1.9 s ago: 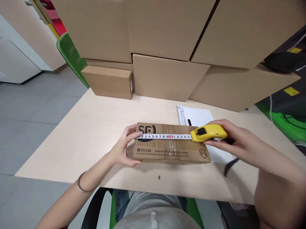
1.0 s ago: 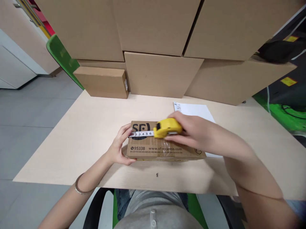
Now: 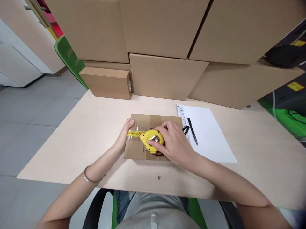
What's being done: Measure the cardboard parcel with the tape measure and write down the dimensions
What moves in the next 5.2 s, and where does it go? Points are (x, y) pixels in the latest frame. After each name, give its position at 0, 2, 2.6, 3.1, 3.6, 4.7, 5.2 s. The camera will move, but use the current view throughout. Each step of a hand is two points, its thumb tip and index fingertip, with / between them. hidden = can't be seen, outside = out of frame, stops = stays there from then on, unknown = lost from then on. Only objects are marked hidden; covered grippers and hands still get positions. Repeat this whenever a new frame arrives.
yellow tape measure: (153, 141) (154, 137) (154, 137) (154, 137) (154, 137) (154, 137) (146, 127)
black pen: (192, 131) (216, 148) (216, 148) (215, 148) (216, 148) hidden (190, 133)
left hand: (134, 120)/(140, 118) (136, 118)/(141, 116) (136, 118)/(142, 117) (135, 118)/(141, 117) (135, 118)/(142, 116) (136, 128)/(140, 117) (123, 117)/(139, 119)
right hand: (148, 141)/(154, 133) (190, 147)/(198, 150) (190, 146)/(198, 150) (189, 147)/(198, 150) (190, 147)/(199, 150) (168, 130)/(172, 126) (142, 136)/(143, 121)

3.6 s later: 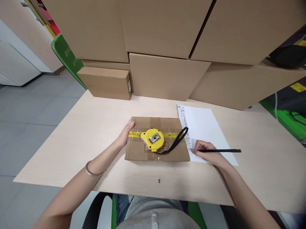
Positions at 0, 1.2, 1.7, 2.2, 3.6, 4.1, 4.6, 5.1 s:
yellow tape measure: (153, 139) (153, 139) (146, 130) (140, 130) (141, 129) (178, 160) (172, 112) (171, 111)
black pen: (217, 151) hidden (200, 150) stops
left hand: (135, 120)/(141, 117) (135, 131)/(139, 119) (123, 119)/(139, 120) unknown
right hand: (191, 149)/(200, 152) (169, 133)/(172, 128) (142, 140)/(143, 124) (139, 138)/(133, 124) (146, 136)/(135, 128) (182, 164)/(171, 159) (173, 116)/(164, 109) (172, 113)/(164, 107)

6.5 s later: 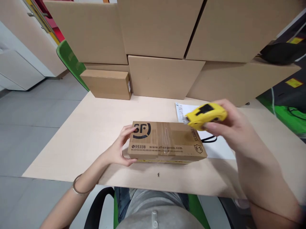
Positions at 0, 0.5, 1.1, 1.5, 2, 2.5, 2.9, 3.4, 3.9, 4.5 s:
cardboard parcel with yellow tape: (166, 141) (167, 144) (166, 142) (167, 142) (162, 143) (156, 138) (156, 136) (156, 136) (155, 138) (155, 142)
yellow tape measure: (207, 116) (150, 132) (219, 133) (220, 133) (142, 129) (155, 136) (157, 143) stops
black pen: (191, 138) (191, 138) (191, 138) (191, 138) (191, 138) (191, 138) (191, 138) (202, 128) (205, 138) (205, 138)
left hand: (137, 162)/(134, 128) (136, 165)/(131, 133) (136, 163)/(134, 133) (137, 163)/(135, 132) (136, 161)/(129, 125) (134, 123)/(138, 123) (133, 123)/(138, 118) (133, 123)/(137, 119) (133, 126)/(137, 121) (132, 128)/(137, 121)
right hand: (200, 122)/(203, 113) (150, 139)/(144, 126) (220, 140)/(215, 128) (220, 140)/(214, 127) (142, 135)/(140, 121) (149, 139)/(157, 132) (190, 132)/(199, 141) (188, 140)/(193, 143) (186, 146)/(193, 146) (185, 146)/(191, 146)

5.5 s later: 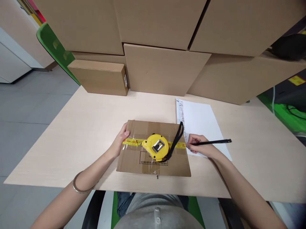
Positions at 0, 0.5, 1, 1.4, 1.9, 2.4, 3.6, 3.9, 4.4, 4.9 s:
yellow tape measure: (156, 147) (156, 147) (156, 147) (156, 147) (143, 134) (150, 140) (153, 144) (183, 174) (180, 168) (176, 113)
black pen: (210, 142) (211, 141) (190, 130) (190, 138) stops
left hand: (130, 130)/(136, 122) (130, 129)/(136, 121) (130, 130)/(133, 118) (130, 132)/(137, 124) (118, 124)/(138, 126) (127, 137)/(137, 125) (117, 130)/(134, 123) (156, 189)/(160, 175) (161, 191)/(161, 181) (165, 194)/(177, 175)
right hand: (185, 146)/(192, 146) (187, 145)/(194, 146) (185, 137)/(197, 146) (176, 141)/(178, 122) (141, 144)/(134, 127) (146, 148)/(142, 135) (160, 150)/(144, 145) (193, 176)/(176, 176) (186, 169)/(170, 170) (175, 118)/(165, 112)

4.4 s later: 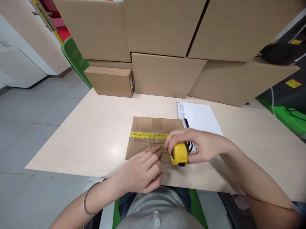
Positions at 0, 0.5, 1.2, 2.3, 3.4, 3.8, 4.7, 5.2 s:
cardboard parcel with yellow tape: (157, 140) (157, 140) (157, 140) (165, 137) (165, 138) (165, 138) (159, 141) (158, 142)
yellow tape measure: (179, 154) (175, 108) (177, 155) (211, 115) (215, 126) (152, 124) (157, 140) (158, 142)
left hand: (162, 174)/(163, 166) (166, 179)/(177, 163) (162, 182)/(176, 172) (138, 153)/(134, 124) unknown
right hand: (185, 155)/(171, 154) (175, 112)/(166, 108) (184, 155)/(171, 154) (202, 124)/(206, 114) (214, 134)/(214, 126) (155, 133)/(153, 126) (158, 134)/(167, 130) (188, 133)/(192, 140)

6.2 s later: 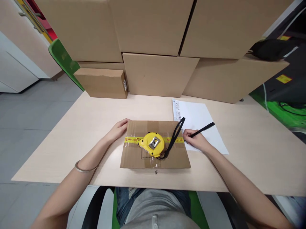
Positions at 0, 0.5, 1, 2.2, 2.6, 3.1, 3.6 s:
black pen: (201, 130) (201, 131) (203, 134) (203, 135) (203, 135) (200, 130) (187, 134)
right hand: (180, 136)/(186, 140) (181, 138)/(186, 141) (180, 141)/(187, 143) (180, 139)/(187, 144) (181, 139)/(187, 143) (181, 136)/(189, 143) (187, 129)/(193, 139)

